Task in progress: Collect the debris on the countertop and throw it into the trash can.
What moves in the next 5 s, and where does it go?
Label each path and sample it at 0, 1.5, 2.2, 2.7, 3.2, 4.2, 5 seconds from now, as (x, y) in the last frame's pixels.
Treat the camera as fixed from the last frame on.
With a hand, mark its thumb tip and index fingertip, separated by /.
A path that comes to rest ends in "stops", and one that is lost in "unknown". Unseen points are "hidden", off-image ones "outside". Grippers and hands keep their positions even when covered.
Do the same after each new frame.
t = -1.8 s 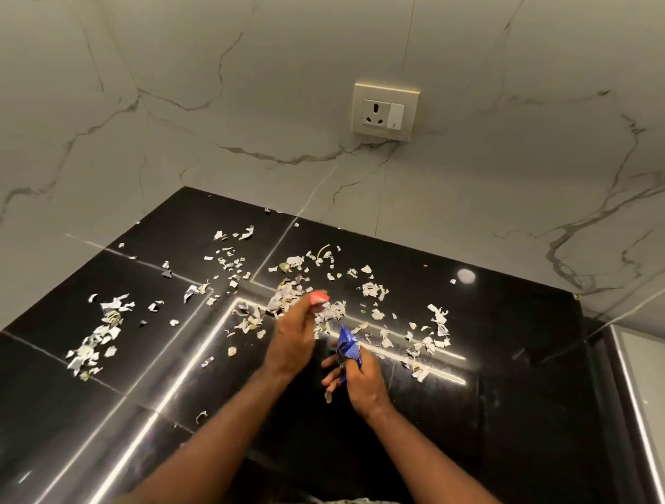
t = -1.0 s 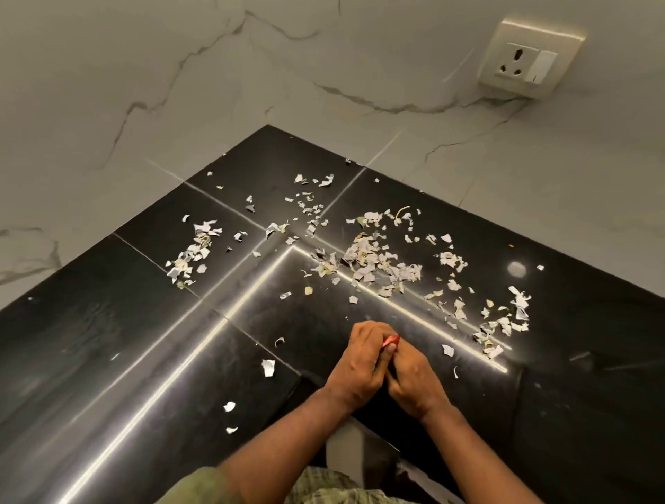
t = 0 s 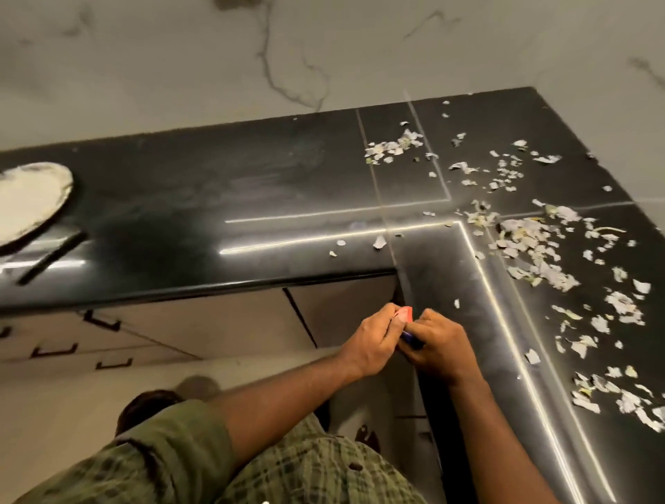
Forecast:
red wrapper: (404, 314) hidden (168, 426) (198, 415) (173, 417) stops
blue wrapper: (409, 337) (44, 431) (96, 428) (134, 436) (111, 449) hidden hidden
left hand: (405, 314)/(407, 322) (61, 431)/(72, 421) (77, 454)/(102, 433) (114, 447)/(134, 441) (106, 456)/(123, 445) outside/(10, 423) (158, 299)/(172, 298)
right hand: (398, 332)/(405, 336) (33, 440)/(35, 432) (112, 440)/(98, 445) (145, 424)/(149, 420) (139, 422)/(145, 422) (12, 417)/(20, 425) (169, 289)/(168, 286)

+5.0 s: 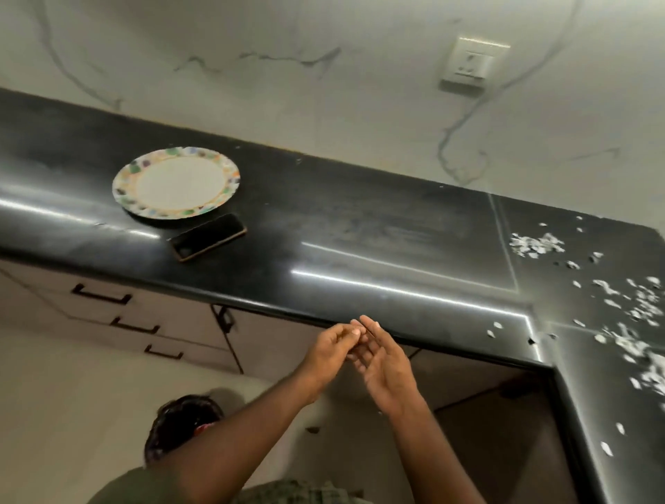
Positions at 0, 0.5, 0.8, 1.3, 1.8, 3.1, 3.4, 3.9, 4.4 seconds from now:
handful of white paper scraps: hidden hidden hidden hidden hidden hidden (652, 357) (632, 355) (620, 353)
left hand: (358, 333)/(365, 335) (449, 329)/(438, 303) (492, 316)/(470, 281) (544, 316)/(519, 282) (538, 294)/(525, 270) (590, 286)/(593, 270) (625, 344)/(647, 346) (604, 350)/(616, 339) (614, 340)/(617, 338)
right hand: (371, 327)/(358, 320) (450, 332)/(451, 311) (520, 328)/(529, 310) (602, 363)/(622, 356) (598, 364)/(617, 355) (617, 357)/(622, 356) (616, 360)/(625, 359) outside (618, 364)/(619, 359)

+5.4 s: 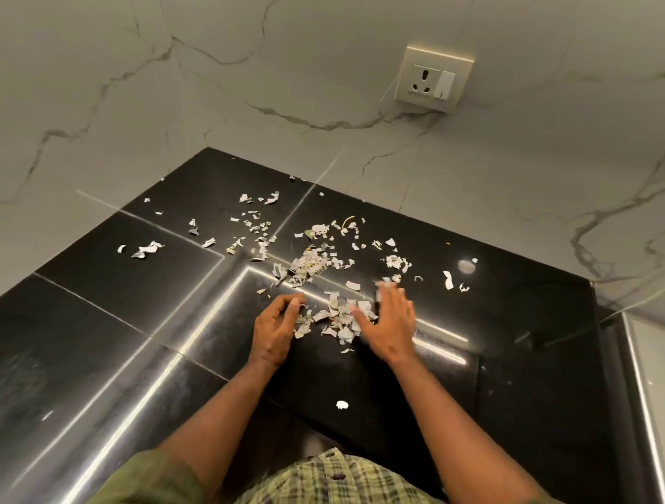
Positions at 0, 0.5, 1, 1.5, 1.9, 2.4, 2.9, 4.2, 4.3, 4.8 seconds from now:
handful of white paper scraps: (338, 317) (338, 325) (323, 324) (335, 327) (321, 323) (327, 323) (334, 321) (324, 319) (324, 315) (327, 305)
left hand: (299, 301)/(306, 300) (316, 324)/(313, 309) (311, 323)/(310, 305) (314, 320)/(312, 302) (311, 319)/(311, 303) (301, 312)/(308, 305) (299, 314)/(307, 306) (307, 315)/(305, 303) (315, 320)/(311, 305) (320, 309)/(328, 299)
right hand: (353, 304)/(382, 280) (427, 292)/(460, 284) (323, 324)/(323, 300) (396, 274)/(414, 259) (323, 323)/(320, 303) (339, 427)/(344, 333) (395, 317)/(410, 299) (344, 319)/(348, 300) (331, 334)/(339, 307) (323, 320)/(318, 307)

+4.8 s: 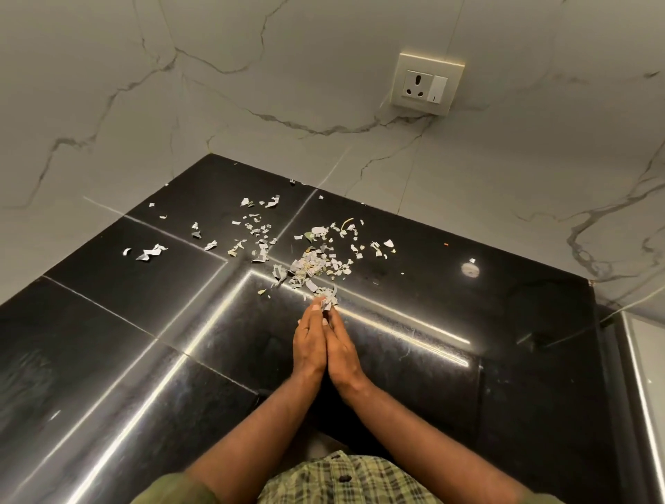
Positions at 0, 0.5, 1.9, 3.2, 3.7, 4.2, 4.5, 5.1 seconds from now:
handful of white paper scraps: (325, 304) (315, 319) outside outside outside outside stops
left hand: (318, 308)/(326, 299) (274, 309)/(306, 304) outside outside outside outside outside unknown
right hand: (321, 320)/(316, 306) (319, 310)/(306, 300) outside outside outside outside outside unknown

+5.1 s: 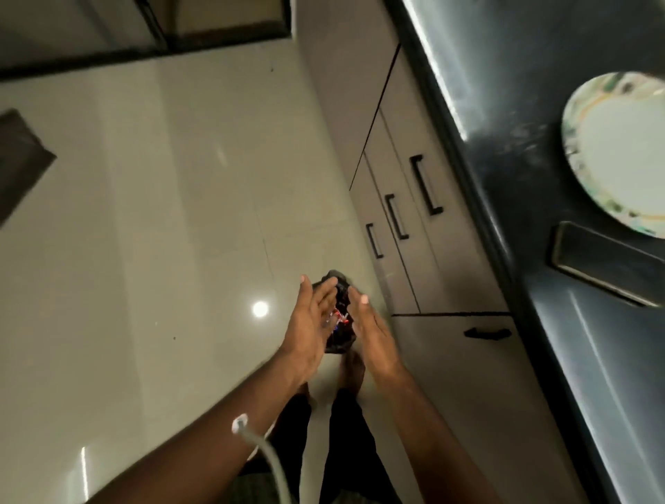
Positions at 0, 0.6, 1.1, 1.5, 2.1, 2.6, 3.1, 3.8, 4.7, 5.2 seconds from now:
left hand: (301, 275)/(335, 277) (566, 443)/(581, 449) outside outside outside outside outside outside outside outside
right hand: (357, 292)/(340, 288) outside/(599, 464) outside outside outside outside outside outside outside outside

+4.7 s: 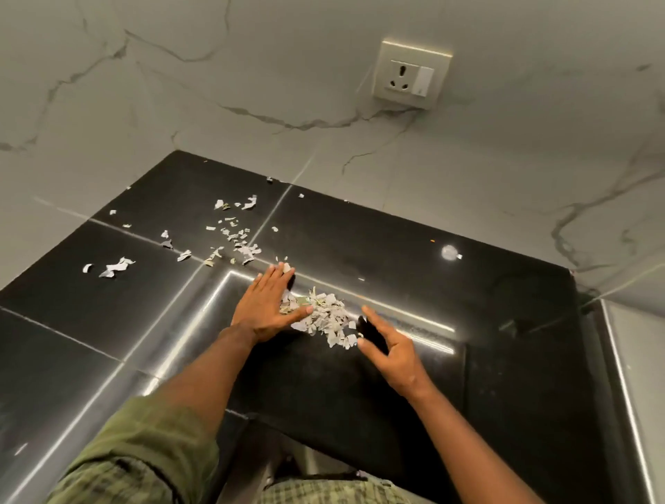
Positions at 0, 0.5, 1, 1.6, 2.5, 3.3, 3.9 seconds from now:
clump of white paper scraps: (323, 315) (347, 332) (347, 342) (354, 345) (318, 319) (207, 475) outside
left hand: (310, 306)/(291, 265) (320, 323)/(313, 294) (349, 337)/(347, 309) (336, 345)/(355, 322) (312, 323)/(316, 312) (202, 500)/(195, 478) outside
right hand: (358, 342)/(363, 308) (359, 350)/(386, 312) (345, 338)/(345, 309) (362, 364)/(352, 323) (317, 331)/(312, 316) (213, 500)/(197, 485) outside

